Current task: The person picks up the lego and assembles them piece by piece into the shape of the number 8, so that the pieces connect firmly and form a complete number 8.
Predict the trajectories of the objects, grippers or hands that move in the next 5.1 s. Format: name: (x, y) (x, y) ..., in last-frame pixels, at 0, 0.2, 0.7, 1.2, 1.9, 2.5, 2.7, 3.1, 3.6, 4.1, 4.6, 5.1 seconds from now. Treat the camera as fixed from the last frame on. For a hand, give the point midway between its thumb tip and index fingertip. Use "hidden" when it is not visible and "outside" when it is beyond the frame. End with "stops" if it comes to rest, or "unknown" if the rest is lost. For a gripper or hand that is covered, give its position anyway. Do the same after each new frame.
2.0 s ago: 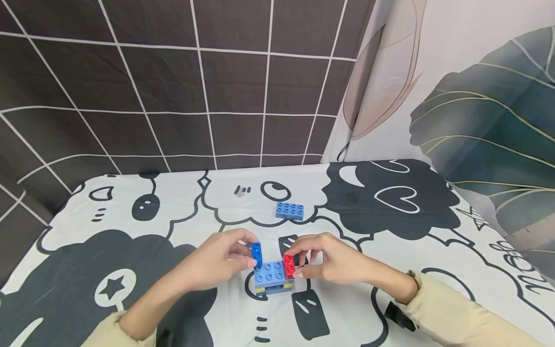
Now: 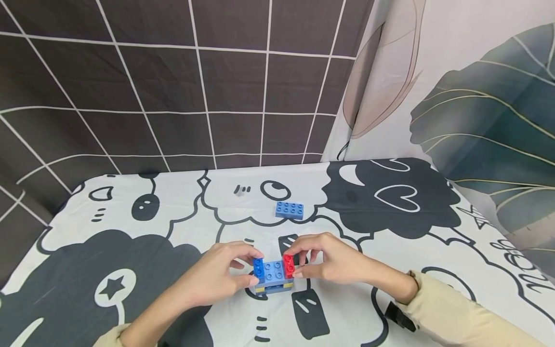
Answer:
right hand: (293, 270) (293, 269) (293, 269) (294, 264) (307, 232) (312, 220) (309, 218) (304, 213) (301, 210) (300, 212) (301, 213) (302, 216)

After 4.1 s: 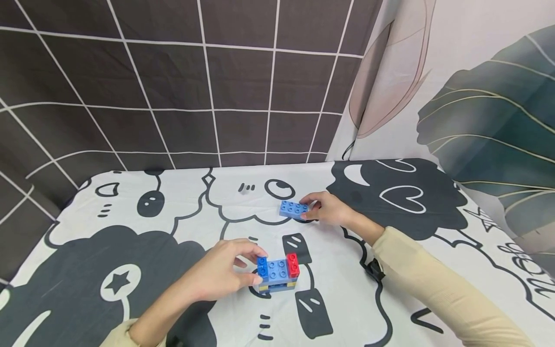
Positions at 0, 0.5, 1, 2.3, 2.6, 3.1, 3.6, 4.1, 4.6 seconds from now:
light blue 2x4 lego brick: (294, 210) (294, 212) (295, 214) (297, 221) (294, 225) (291, 236) (285, 252) (279, 260) (279, 260)
right hand: (305, 211) (305, 213) (306, 215) (310, 222) (308, 226) (306, 235) (300, 252) (294, 259) (294, 262)

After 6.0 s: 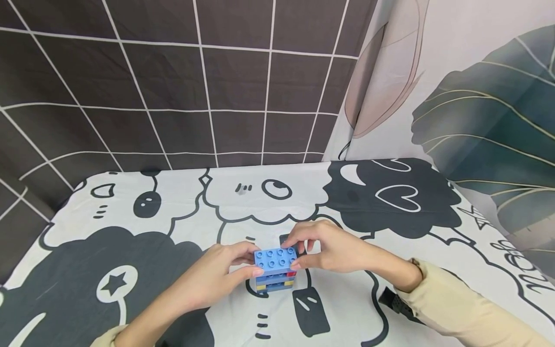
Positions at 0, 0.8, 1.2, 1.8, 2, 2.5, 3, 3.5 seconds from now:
small dark blue lego brick: hidden hidden hidden hidden hidden (258, 250) (261, 238) (261, 236)
light blue 2x4 lego brick: (276, 260) (275, 260) (276, 261) (275, 256) (274, 251) (271, 233) (272, 226) (272, 225)
blue, yellow and red lego assembly: (275, 282) (275, 282) (275, 282) (275, 280) (274, 277) (273, 267) (275, 259) (275, 256)
left hand: (268, 266) (268, 266) (268, 266) (266, 258) (264, 251) (257, 232) stops
right hand: (291, 261) (291, 262) (291, 262) (291, 257) (291, 250) (294, 237) (292, 232) (288, 236)

